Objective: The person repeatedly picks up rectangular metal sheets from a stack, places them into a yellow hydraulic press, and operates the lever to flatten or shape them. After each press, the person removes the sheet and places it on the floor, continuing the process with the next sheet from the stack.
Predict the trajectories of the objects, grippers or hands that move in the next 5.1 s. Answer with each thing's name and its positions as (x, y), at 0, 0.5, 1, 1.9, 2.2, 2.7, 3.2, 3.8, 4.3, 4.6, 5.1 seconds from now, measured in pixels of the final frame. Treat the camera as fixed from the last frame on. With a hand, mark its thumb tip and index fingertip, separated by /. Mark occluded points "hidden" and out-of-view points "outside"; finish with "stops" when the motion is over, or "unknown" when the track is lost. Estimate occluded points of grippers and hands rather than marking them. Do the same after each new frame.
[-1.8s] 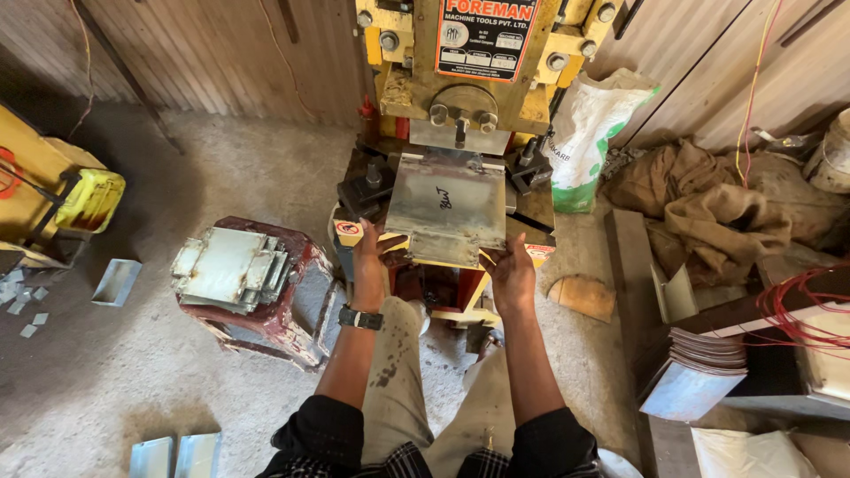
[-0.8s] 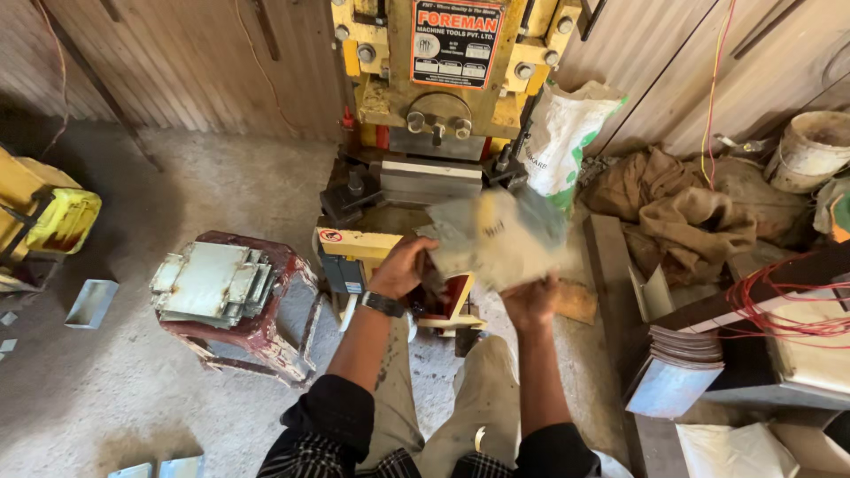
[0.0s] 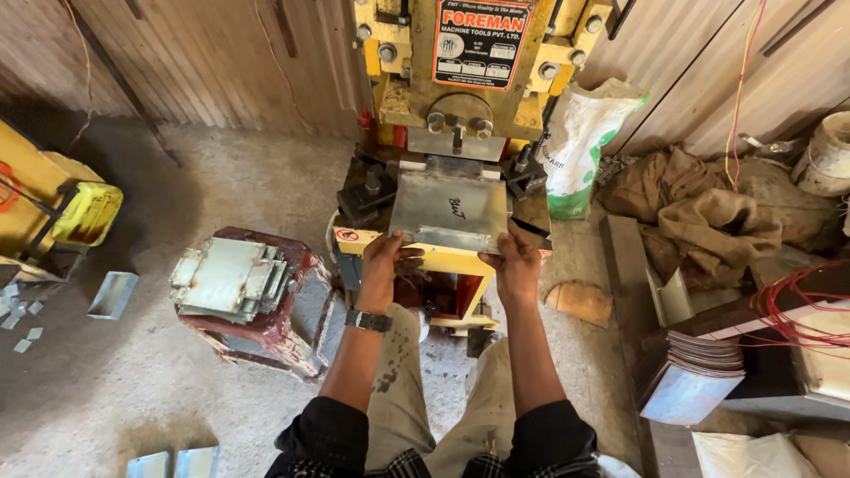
metal sheet marked "Bent": (450, 207) (445, 206) (450, 175) (464, 200) (455, 206) (448, 193) (446, 193) (446, 191) (449, 169) (450, 180) (451, 241)
left hand: (395, 232)/(404, 238) (392, 227)/(398, 236) (356, 223)/(409, 222) (368, 257)/(405, 258) (367, 259)/(400, 261) (371, 267)/(403, 270) (371, 273)/(400, 278) (373, 276)/(401, 280) (374, 279)/(403, 282) (381, 253)/(415, 258) (393, 216)/(409, 210)
right hand: (504, 236)/(503, 223) (522, 224)/(495, 214) (533, 221)/(495, 214) (482, 235)/(476, 245) (450, 240)/(437, 240) (435, 221)/(419, 233) (433, 222)/(417, 233) (434, 218)/(416, 235) (448, 209)/(433, 211) (454, 200)/(444, 206) (514, 215)/(483, 218)

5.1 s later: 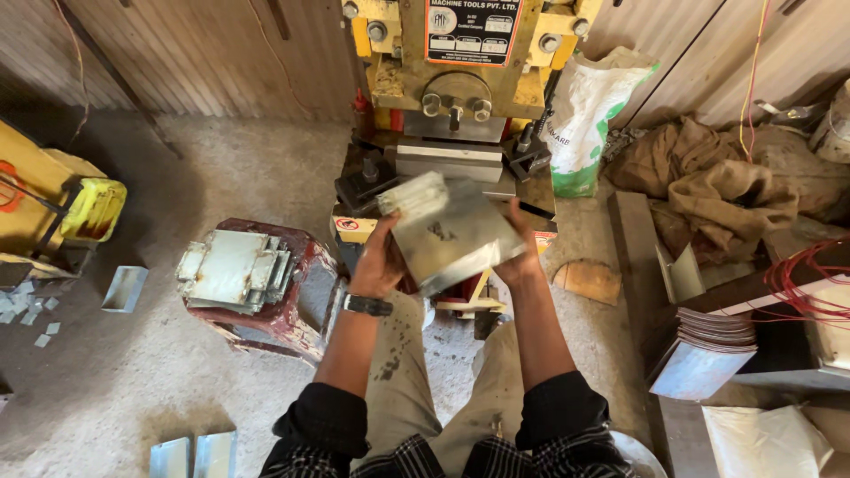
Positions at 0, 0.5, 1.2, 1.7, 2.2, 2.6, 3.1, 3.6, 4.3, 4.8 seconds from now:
metal sheet marked "Bent": (452, 234) (441, 178) (447, 178) (451, 172) (443, 204) (394, 252) (234, 448) outside outside outside
left hand: (392, 209)/(408, 203) (399, 201)/(392, 199) (398, 204)/(392, 204) (409, 193)/(399, 178) (373, 228)/(364, 214) (324, 318)/(313, 283) outside outside (244, 351)/(250, 360) (248, 299)/(255, 317)
right hand: (516, 206)/(484, 209) (486, 215)/(489, 202) (494, 212)/(496, 209) (490, 209)/(495, 200) (506, 235)/(506, 228) (456, 284)/(453, 260) (479, 298)/(471, 286) (521, 294)/(518, 287) (551, 298)/(544, 299) (550, 301)/(545, 303)

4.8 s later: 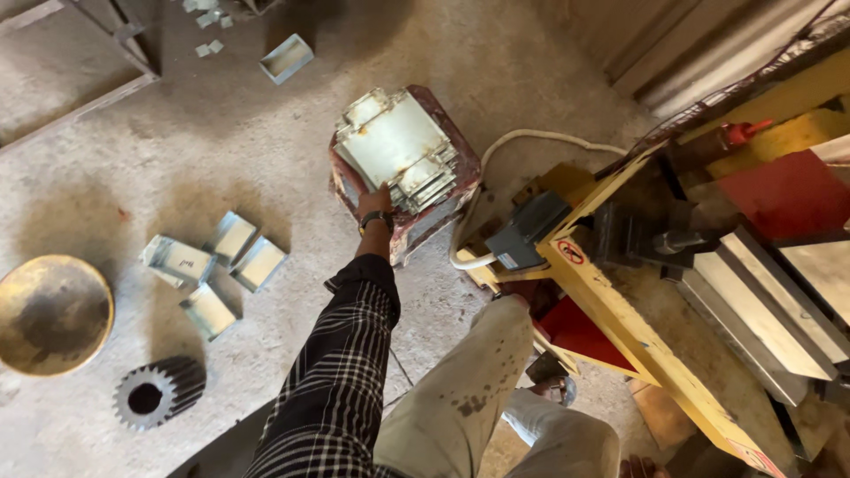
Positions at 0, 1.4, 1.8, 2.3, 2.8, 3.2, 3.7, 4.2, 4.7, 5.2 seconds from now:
plain notched metal sheet: (393, 143) (573, 298) (686, 359) (691, 336) (693, 334) (699, 347) (731, 343) (730, 408) (689, 356) (720, 335)
left hand: (386, 180)/(377, 198) (464, 280)/(464, 282) (570, 301)/(571, 302) (593, 298)/(596, 293) (596, 295)/(598, 295) (609, 293)/(606, 308) (631, 355)/(655, 341) (638, 360)/(650, 355) (608, 287)/(627, 308) (618, 303)/(617, 307)
right hand: (661, 449)/(654, 445) (661, 477)/(637, 443) (700, 450)/(687, 425) (696, 410)/(688, 392) (706, 408)/(690, 388) (730, 420)/(700, 391) (776, 448)/(723, 387) (765, 476)/(734, 438) (717, 433)/(718, 407) (741, 421)/(723, 402)

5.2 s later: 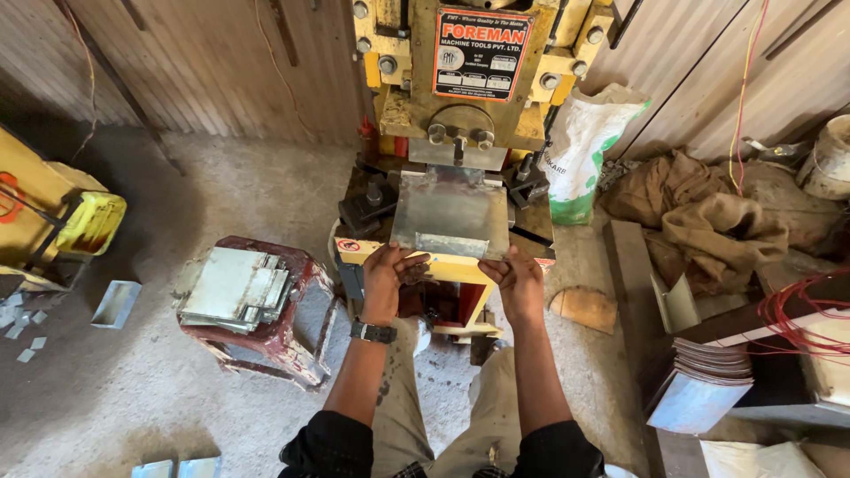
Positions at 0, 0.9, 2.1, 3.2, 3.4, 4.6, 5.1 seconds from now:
plain notched metal sheet: (450, 214) (456, 212) (456, 209) (463, 197) stops
left hand: (393, 244)/(401, 247) (371, 235)/(422, 235) (389, 303)/(413, 301) (397, 311)/(426, 313) (403, 297)/(434, 297) (408, 222)/(404, 221) (408, 219)/(404, 222)
right hand: (514, 249)/(502, 248) (534, 231)/(503, 227) (453, 243)/(439, 249) (464, 224)/(453, 224) (464, 213)/(456, 222) (498, 234)/(504, 223) (500, 230)/(507, 227)

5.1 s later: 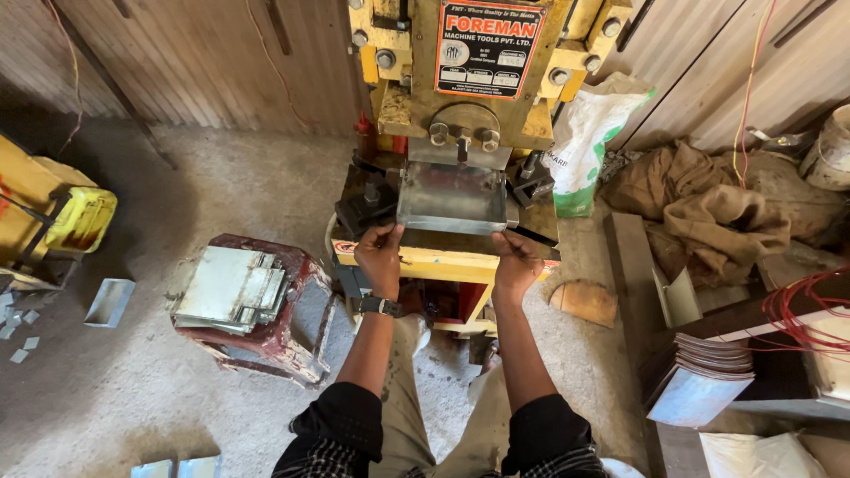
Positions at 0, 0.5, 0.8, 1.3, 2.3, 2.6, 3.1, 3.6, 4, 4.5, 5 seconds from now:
plain notched metal sheet: (453, 197) (458, 198) (463, 191) (363, 286) outside outside stops
left hand: (400, 226)/(396, 228) (408, 221)/(397, 205) (426, 212)/(411, 186) (277, 365)/(278, 340) outside outside (259, 380)/(265, 395) (260, 314)/(267, 326) (233, 313)/(228, 331) (277, 321)/(276, 342) (266, 325)/(259, 339)
right hand: (496, 237)/(503, 234) (498, 240)/(510, 221) (495, 241)/(518, 199) (416, 319)/(417, 313) (522, 317)/(519, 314) (527, 314)/(525, 314) (531, 328)/(531, 329) (529, 325)/(529, 326) (530, 324)/(531, 325) (531, 324)/(533, 325) (548, 329)/(548, 333)

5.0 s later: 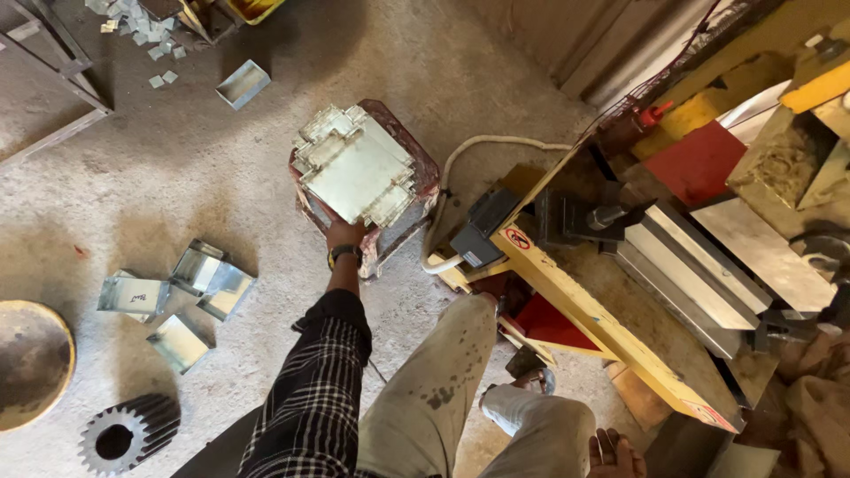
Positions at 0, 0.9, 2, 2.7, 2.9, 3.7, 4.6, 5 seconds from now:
plain notched metal sheet: (359, 173) (454, 226) (632, 292) (681, 277) (646, 284) (598, 342) (646, 289) (700, 271)
left hand: (363, 221)/(348, 228) (379, 267)/(378, 259) (557, 263)/(532, 283) (554, 271)/(585, 280) (591, 307)/(589, 296) (552, 255)/(586, 276) (543, 233)/(583, 266) (545, 236)/(599, 266)
right hand: (630, 434)/(629, 439) (567, 393)/(558, 372) (657, 359)/(635, 348) (711, 395)/(664, 343) (718, 394)/(674, 346) (669, 398)/(672, 374) (722, 387)/(689, 343) (744, 390)/(698, 338)

